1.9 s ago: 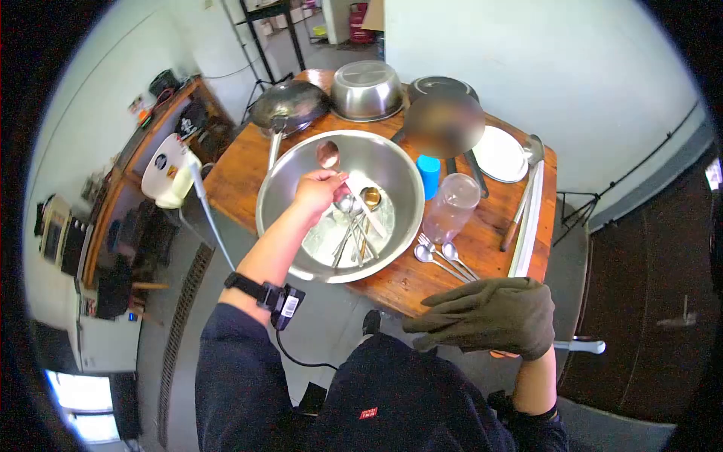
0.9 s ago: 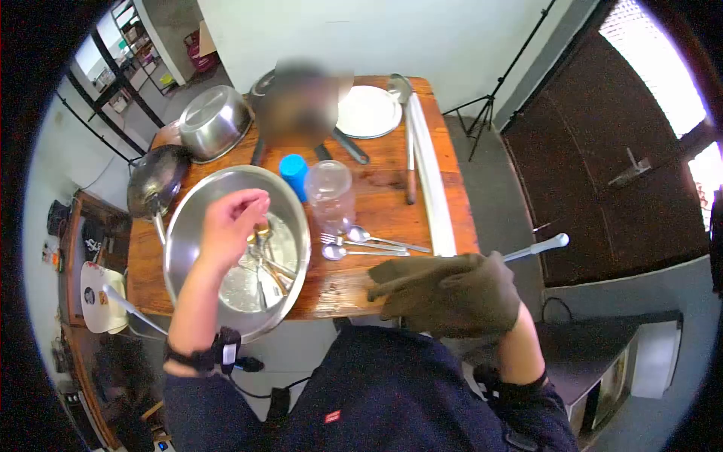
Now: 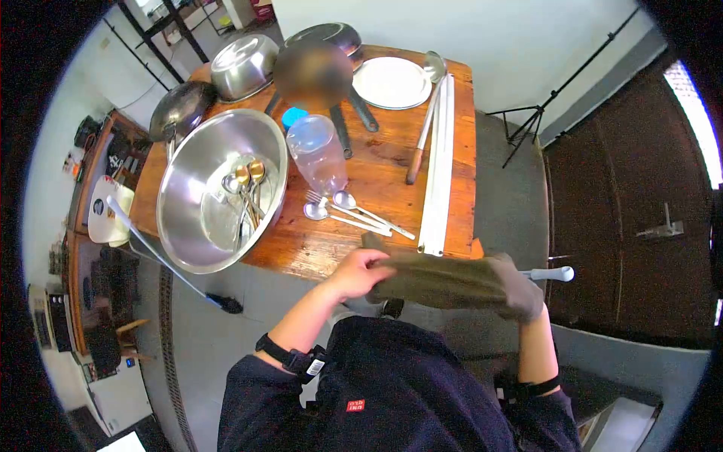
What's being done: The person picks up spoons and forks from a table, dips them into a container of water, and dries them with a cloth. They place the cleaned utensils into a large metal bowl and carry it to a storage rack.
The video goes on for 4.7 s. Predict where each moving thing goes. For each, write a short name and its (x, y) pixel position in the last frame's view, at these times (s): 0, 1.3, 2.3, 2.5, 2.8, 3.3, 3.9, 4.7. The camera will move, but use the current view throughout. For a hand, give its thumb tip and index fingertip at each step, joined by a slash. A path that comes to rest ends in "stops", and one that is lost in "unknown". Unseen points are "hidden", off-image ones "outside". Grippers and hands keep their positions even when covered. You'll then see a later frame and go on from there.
olive green cloth: (458, 282) (448, 279) (368, 256) (396, 259) (395, 281) (360, 271) (375, 253) (429, 265)
silver spoon: (371, 215) (431, 224) (396, 188) (388, 181) (373, 260) (288, 261) (252, 203) hidden
left hand: (386, 269)/(390, 257) (408, 255)/(419, 246) (310, 302)/(318, 288) (327, 297)/(335, 285) (302, 305)/(309, 299) (226, 334)/(234, 335) (235, 205)/(233, 211) (230, 178)/(234, 184)
right hand: (481, 292)/(473, 260) (427, 265)/(424, 234) (326, 251)/(324, 213) (365, 249)/(369, 219) (384, 243)/(389, 222) (349, 261)/(347, 237) (405, 241)/(426, 223) (472, 250)/(483, 228)

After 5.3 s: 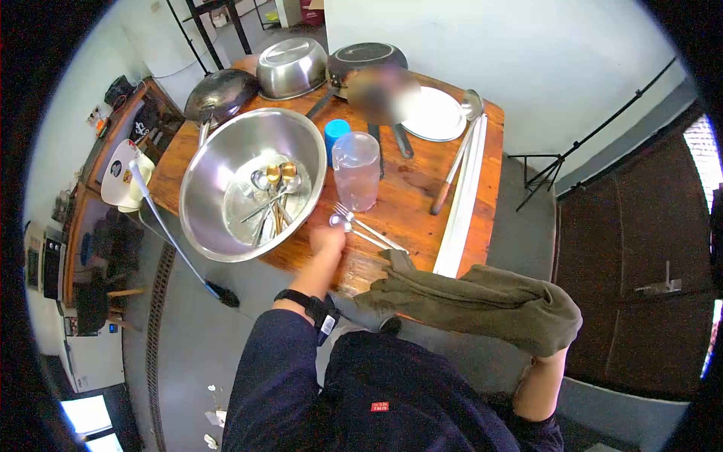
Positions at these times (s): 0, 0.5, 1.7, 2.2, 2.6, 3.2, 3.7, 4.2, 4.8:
olive green cloth: (483, 303) (491, 307) (566, 316) (522, 320) (467, 309) (432, 280) (394, 268) (456, 294) (501, 311)
silver spoon: (357, 233) (390, 246) (588, 277) (495, 319) (392, 318) (235, 182) hidden hidden hidden
left hand: (340, 227)/(336, 235) (373, 220)/(374, 217) (475, 322)/(479, 306) (438, 325)/(445, 318) (350, 342)/(354, 335) (233, 196)/(230, 198) (264, 202)/(259, 206) (289, 174)/(294, 170) (339, 210)/(333, 212)
right hand: (528, 302)/(533, 287) (510, 293)/(518, 280) (593, 311)/(605, 275) (537, 285)/(539, 272) (456, 286)/(462, 264) (454, 267)/(463, 256) (424, 261)/(423, 253) (488, 283)/(464, 271) (518, 310)/(530, 290)

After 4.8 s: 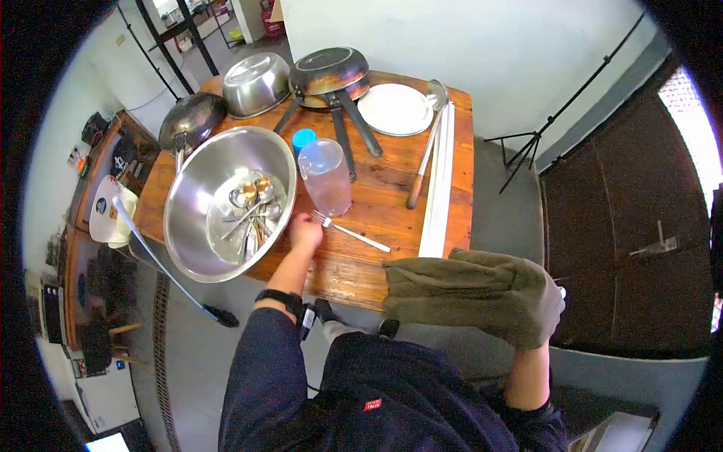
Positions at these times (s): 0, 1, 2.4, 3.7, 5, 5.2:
large steel bowl: (230, 203) (230, 203) (230, 203) (230, 203) (222, 233) (214, 288)
olive green cloth: (480, 294) (444, 292) (479, 289) (364, 269) hidden hidden
silver fork: (351, 233) (419, 253) (434, 277) (239, 218) hidden hidden
left hand: (316, 217)/(311, 219) (412, 284)/(414, 268) (401, 325)/(418, 325) (240, 236)/(236, 242) (207, 447)/(207, 444) outside
right hand: (497, 291)/(508, 269) (405, 293)/(406, 261) (498, 241)/(485, 243) (324, 278)/(327, 264) (268, 266)/(263, 263) (265, 326)/(263, 321)

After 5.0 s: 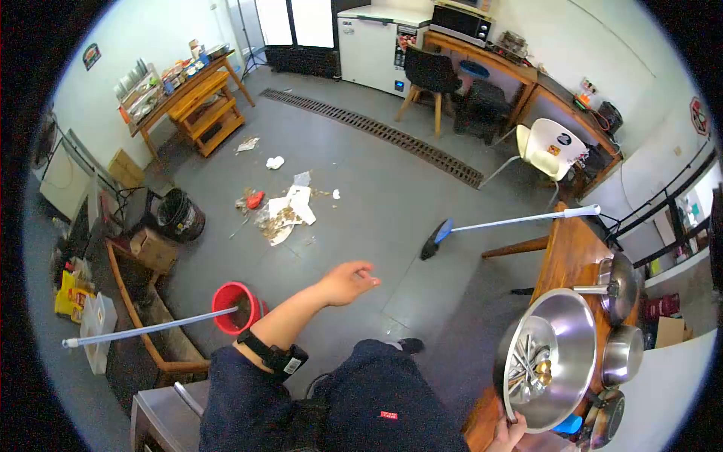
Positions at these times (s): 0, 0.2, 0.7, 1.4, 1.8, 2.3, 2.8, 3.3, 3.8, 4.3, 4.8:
large steel bowl: (547, 359) (521, 362) (419, 300) (207, 165) (188, 126) (178, 107) (177, 101) (181, 101) stops
left hand: (374, 282)/(369, 271) (345, 303)/(344, 292) (291, 300)/(295, 284) (166, 189)/(168, 186) (158, 146)/(160, 146) (155, 120)/(157, 122) (157, 111)/(159, 112) (162, 110)/(163, 111) (163, 111)/(164, 112) (163, 109)/(163, 110) (182, 101)/(183, 102)
right hand: (517, 412)/(517, 403) (491, 426)/(491, 418) (423, 391)/(428, 382) (223, 180)/(229, 182) (200, 124)/(204, 125) (187, 100)/(189, 101) (182, 95)/(185, 95) (186, 97)/(189, 96) (185, 99)/(188, 98) (185, 98)/(188, 99) (197, 83)/(204, 82)

